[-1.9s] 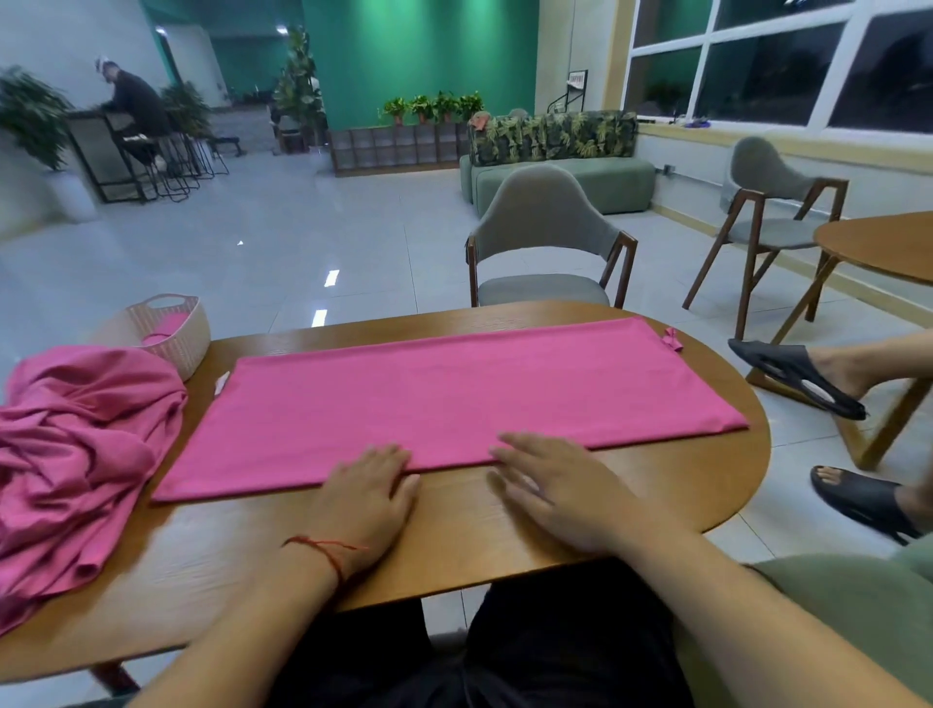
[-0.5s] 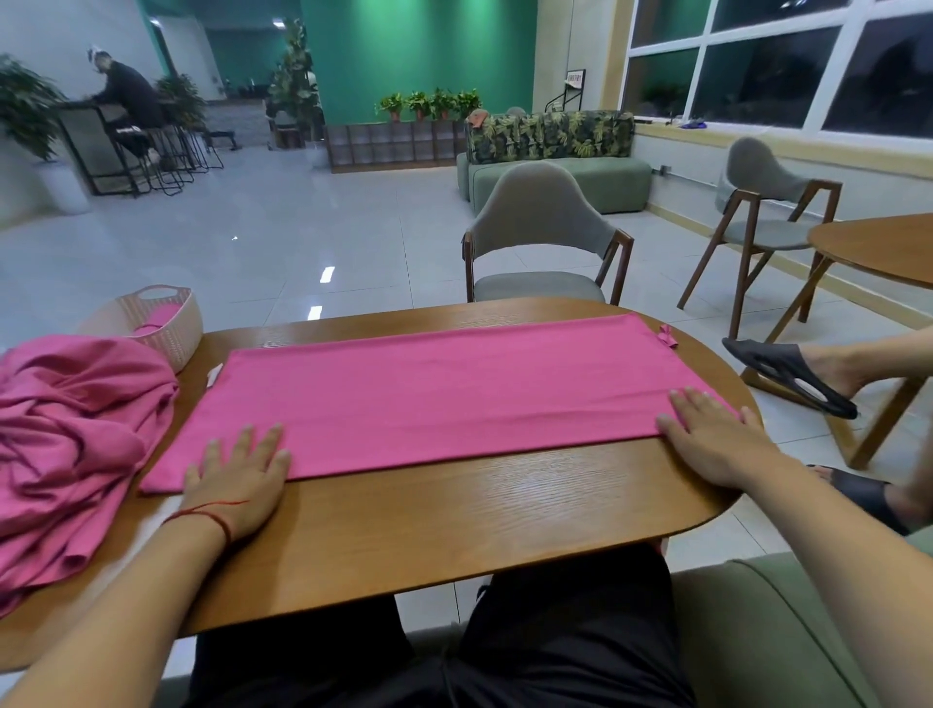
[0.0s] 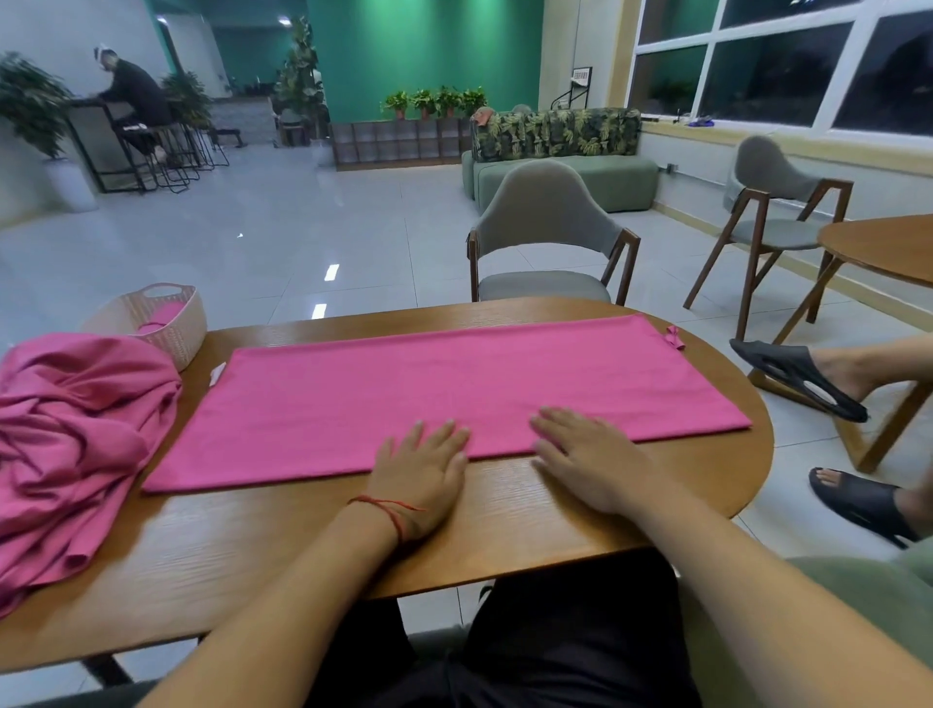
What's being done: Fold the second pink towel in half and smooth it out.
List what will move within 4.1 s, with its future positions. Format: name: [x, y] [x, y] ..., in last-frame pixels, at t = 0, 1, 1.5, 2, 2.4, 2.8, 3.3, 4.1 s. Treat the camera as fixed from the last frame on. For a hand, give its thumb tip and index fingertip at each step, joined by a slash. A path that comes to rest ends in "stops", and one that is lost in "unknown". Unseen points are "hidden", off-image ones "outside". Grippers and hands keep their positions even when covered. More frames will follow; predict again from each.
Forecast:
left hand: [452, 452]/[457, 422] [389, 414]/[377, 394] [267, 418]/[246, 402] [454, 459]/[459, 448] [455, 446]/[450, 442] [408, 451]/[413, 446] [211, 470]/[233, 442] [152, 443]/[159, 439]
right hand: [545, 440]/[543, 411] [527, 401]/[532, 392] [630, 390]/[649, 365] [455, 467]/[446, 432] [474, 449]/[465, 440] [524, 444]/[508, 437] [691, 418]/[657, 413] [736, 387]/[727, 381]

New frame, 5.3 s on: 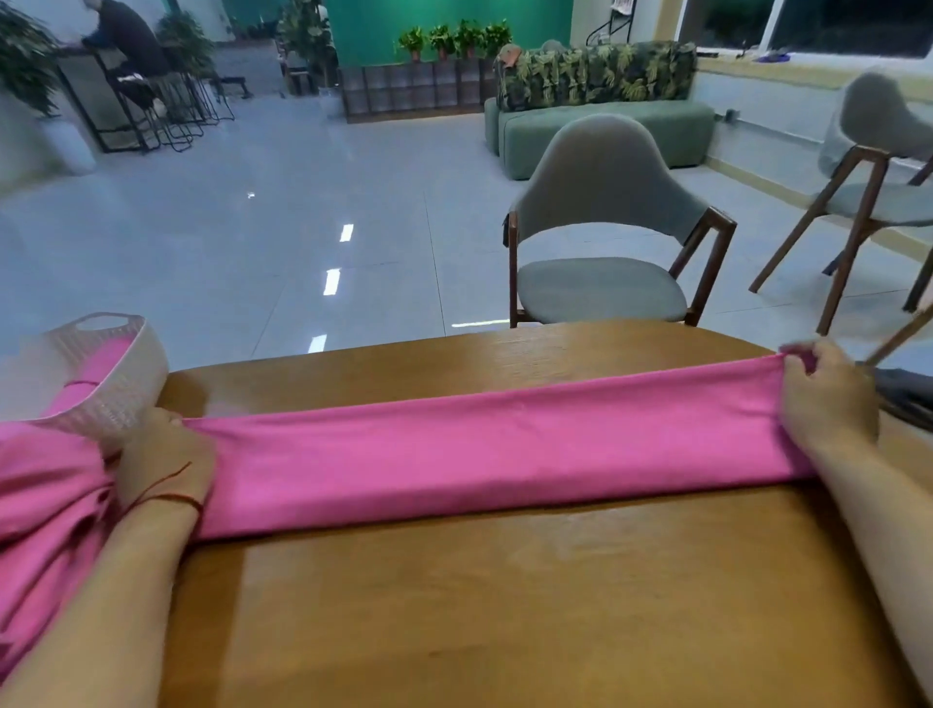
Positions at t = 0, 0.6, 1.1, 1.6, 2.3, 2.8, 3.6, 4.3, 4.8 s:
left hand: [172, 428]/[170, 428] [183, 415]/[188, 422] [194, 419]/[198, 425] [344, 412]/[347, 413] [340, 400]/[338, 407] [381, 411]/[334, 414] [372, 410]/[335, 416] [280, 372]/[260, 409] [313, 262]/[265, 324]
right hand: [797, 358]/[783, 354] [789, 355]/[784, 358] [762, 361]/[764, 368] [725, 369]/[713, 369] [694, 373]/[690, 376] [653, 374]/[687, 387] [643, 373]/[674, 391] [704, 351]/[706, 378] [683, 263]/[733, 319]

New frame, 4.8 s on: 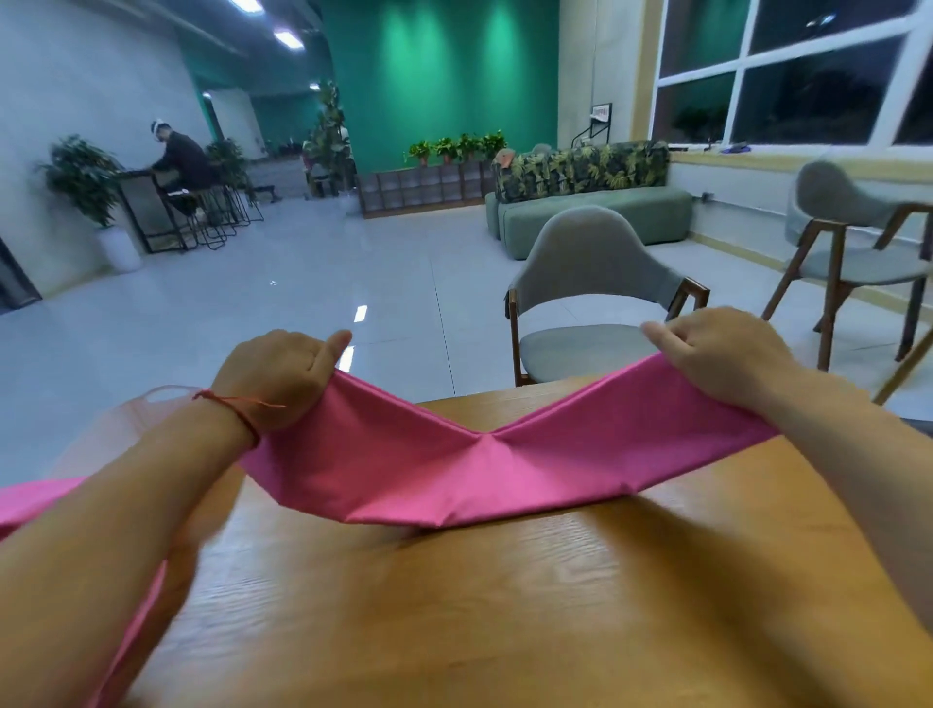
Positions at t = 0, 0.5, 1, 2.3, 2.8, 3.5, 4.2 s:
flat folded pink towel: [488, 474] [476, 381] [472, 401] [505, 504] stops
left hand: [349, 332]/[310, 382] [166, 350]/[159, 357] [167, 340]/[136, 406] [496, 501]/[490, 463] [283, 499]/[277, 472] [276, 491]/[272, 473] [317, 472]/[308, 484]
right hand: [644, 320]/[691, 363] [772, 304]/[783, 348] [771, 290]/[788, 344] [507, 503]/[500, 463] [698, 458]/[706, 418] [706, 454]/[718, 416] [634, 459]/[663, 423]

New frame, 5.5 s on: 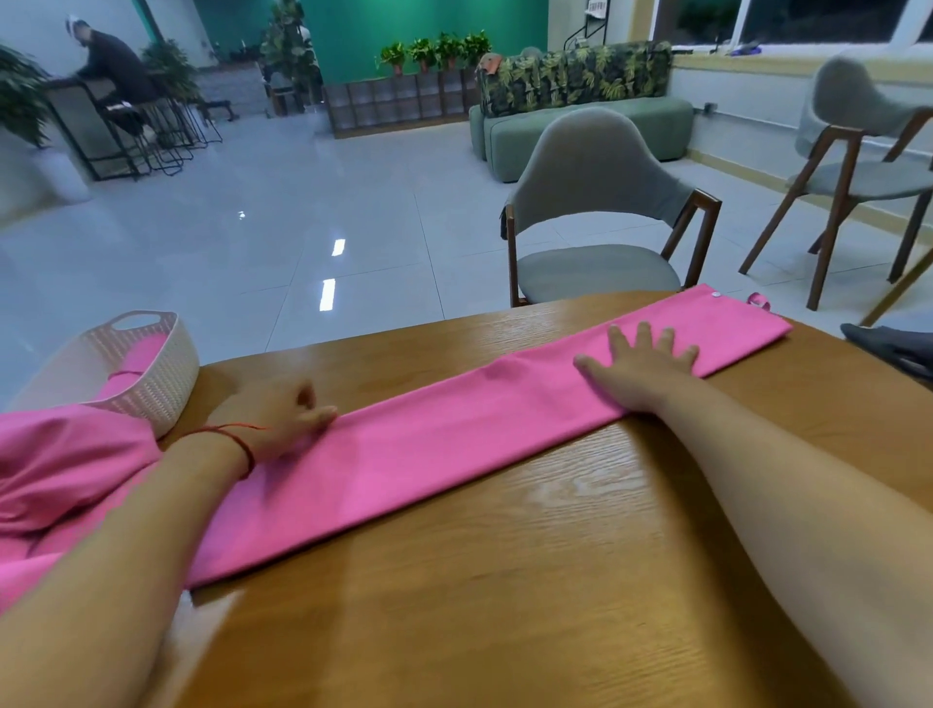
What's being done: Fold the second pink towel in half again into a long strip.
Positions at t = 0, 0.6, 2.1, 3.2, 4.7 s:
flat folded pink towel: [496, 416] [504, 385] [506, 449] [539, 522] [536, 538]
left hand: [343, 406]/[313, 407] [444, 407]/[460, 369] [470, 685]/[483, 667] outside [500, 705]/[515, 706]
right hand: [575, 355]/[612, 325] [550, 328]/[571, 298] [449, 570]/[428, 494] outside outside

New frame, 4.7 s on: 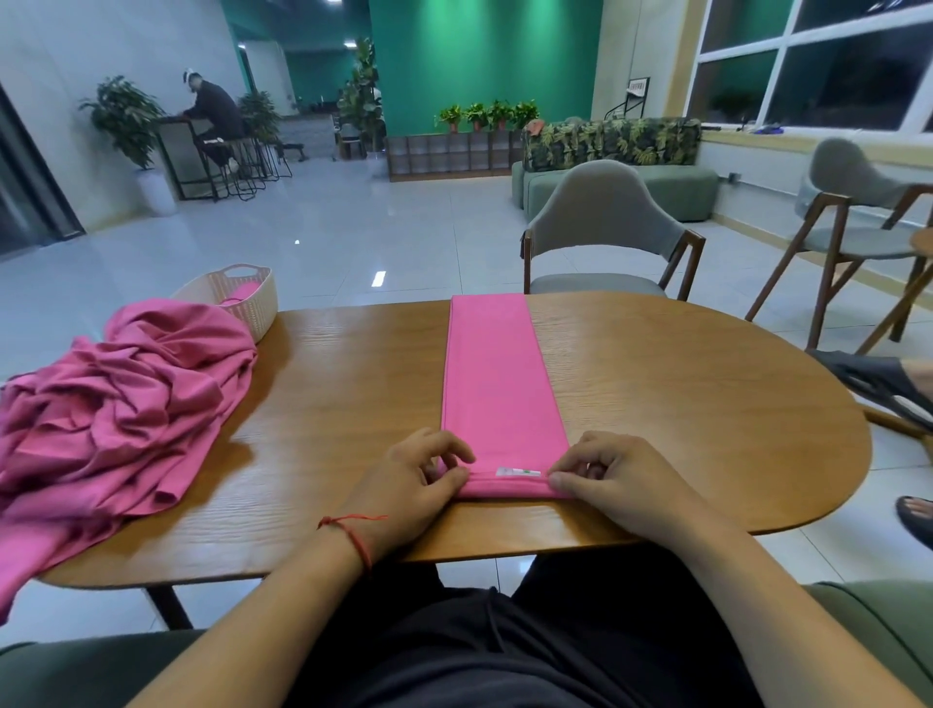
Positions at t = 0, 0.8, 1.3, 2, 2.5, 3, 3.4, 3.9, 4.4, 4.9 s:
left hand: [462, 472]/[471, 467] [481, 488]/[475, 484] [470, 459]/[454, 459] [458, 478]/[473, 476] [466, 455]/[453, 455] [460, 449]/[446, 448] [459, 467]/[478, 467] [459, 464]/[456, 442] [452, 451]/[444, 458] [453, 479]/[461, 460]
right hand: [549, 481]/[550, 476] [549, 506]/[547, 491] [550, 468]/[547, 474] [562, 471]/[572, 472] [558, 470]/[561, 466] [552, 454]/[577, 468] [558, 463]/[559, 462] [547, 465]/[546, 454] [552, 454]/[568, 464] [553, 452]/[560, 454]

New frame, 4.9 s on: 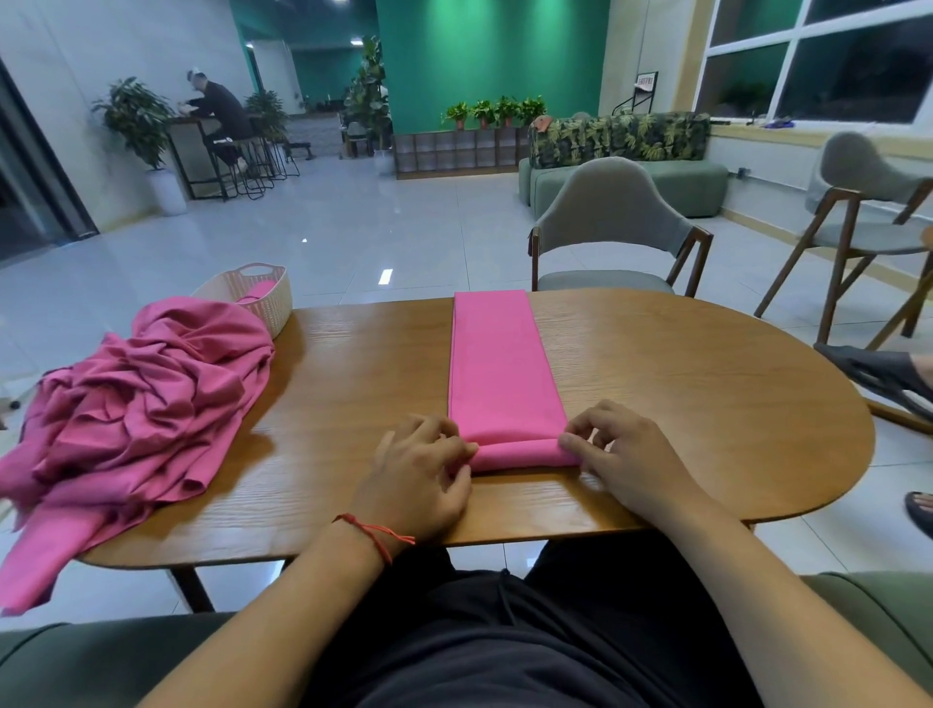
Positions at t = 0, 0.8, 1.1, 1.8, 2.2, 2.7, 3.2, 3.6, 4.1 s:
flat folded pink towel: [503, 382] [501, 383] [497, 385] [497, 382] [488, 383] [486, 377] [488, 372] stops
left hand: [466, 469]/[473, 452] [460, 439]/[451, 457] [456, 435]/[444, 454] [467, 448]/[460, 436] [458, 433]/[449, 436] [458, 464]/[459, 439] [460, 412]/[449, 417] [449, 412]/[473, 411] [460, 429]/[450, 409]
right hand: [562, 444]/[569, 446] [554, 452]/[567, 443] [554, 447]/[570, 455] [558, 445]/[564, 442] [545, 453]/[554, 441] [538, 425]/[554, 440] [542, 425]/[551, 421] [532, 421]/[549, 418] [532, 394]/[550, 417]

